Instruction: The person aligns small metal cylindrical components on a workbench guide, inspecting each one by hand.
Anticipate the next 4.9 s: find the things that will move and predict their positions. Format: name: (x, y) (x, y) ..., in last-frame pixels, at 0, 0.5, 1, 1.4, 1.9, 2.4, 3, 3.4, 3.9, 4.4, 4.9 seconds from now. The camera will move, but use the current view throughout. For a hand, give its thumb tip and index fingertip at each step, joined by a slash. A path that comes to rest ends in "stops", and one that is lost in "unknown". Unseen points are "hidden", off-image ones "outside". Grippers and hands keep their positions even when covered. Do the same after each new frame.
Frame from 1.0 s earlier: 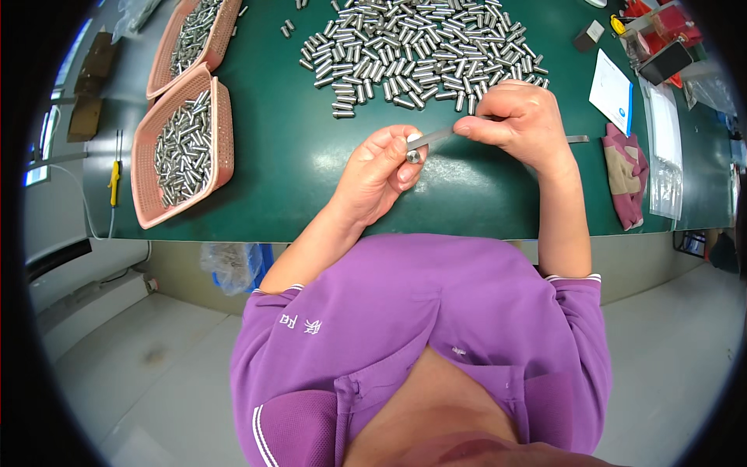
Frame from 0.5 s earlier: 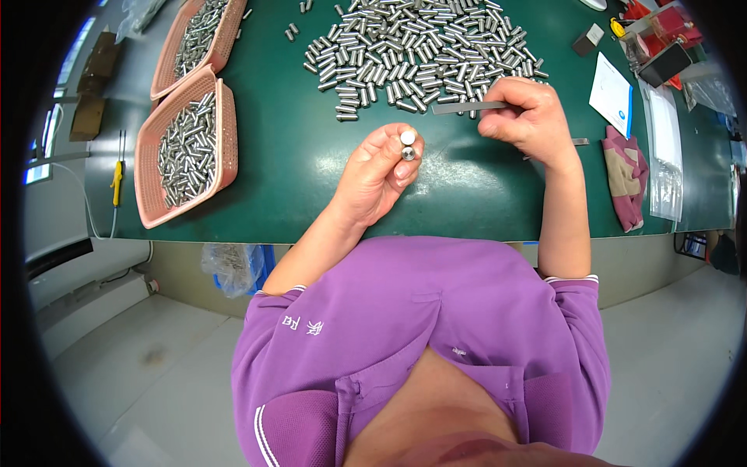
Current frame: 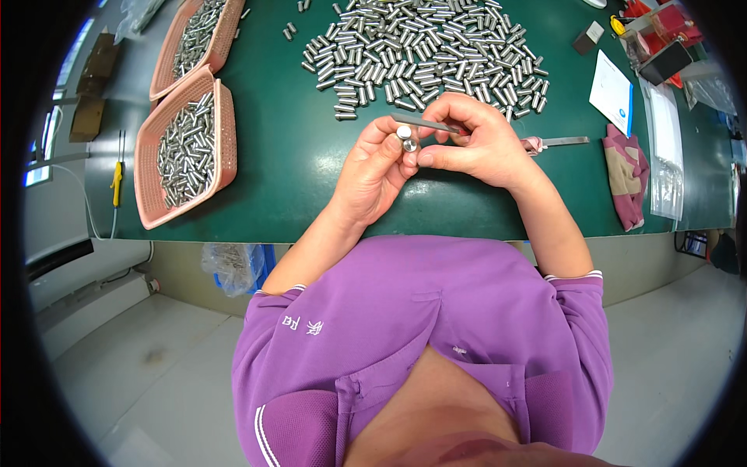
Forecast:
flat metal file with red handle: (437, 125) (437, 125) (438, 129) (462, 109) (455, 140) (440, 150) (466, 130) (453, 140) (473, 138) (437, 162) (476, 134)
pair of small metal cylinders: (407, 139) (408, 135) (411, 139) (398, 142) (408, 150) (419, 152) (411, 147) (414, 151) (409, 154) (421, 159) (414, 158)
left hand: (392, 132)/(402, 123) (397, 135)/(404, 125) (413, 147)/(411, 122) (401, 151)/(399, 130) (404, 158)/(407, 142) (414, 157)/(421, 146) (405, 151)/(412, 139) (408, 155)/(416, 144) (408, 161)/(408, 147) (416, 164)/(420, 152) (411, 162)/(413, 151)
right hand: (418, 162)/(425, 132) (415, 154)/(418, 133) (423, 147)/(422, 126) (467, 108)/(468, 113) (463, 113)/(491, 132) (446, 122)/(479, 139) (466, 107)/(493, 125) (450, 119)/(482, 133) (474, 107)/(502, 121) (450, 126)/(482, 136) (478, 108)/(502, 121)

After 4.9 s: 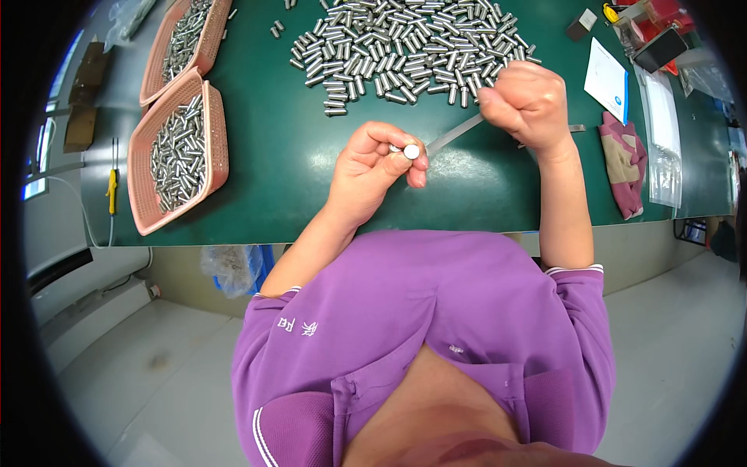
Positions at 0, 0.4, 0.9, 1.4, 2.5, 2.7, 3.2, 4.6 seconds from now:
flat metal file with red handle: (469, 124) (429, 155) (469, 124) (422, 162) (502, 79) (533, 32) (573, 64) (573, 64)
pair of small metal cylinders: (406, 151) (413, 152) (411, 151) (415, 153) (407, 151) (410, 153) (414, 156) (437, 147)
left hand: (404, 155)/(405, 143) (409, 157)/(412, 146) (407, 157)/(409, 143) (412, 155)/(415, 145) (406, 157)/(406, 136) (410, 163)/(410, 122) (414, 163)/(414, 114) (430, 161)/(437, 144)
right hand: (470, 97)/(496, 110) (438, 119)/(473, 128) (472, 93)/(500, 109) (436, 120)/(468, 129) (503, 68)/(518, 84) (541, 34)/(542, 51) (540, 78)/(548, 55) (497, 134)/(491, 118)

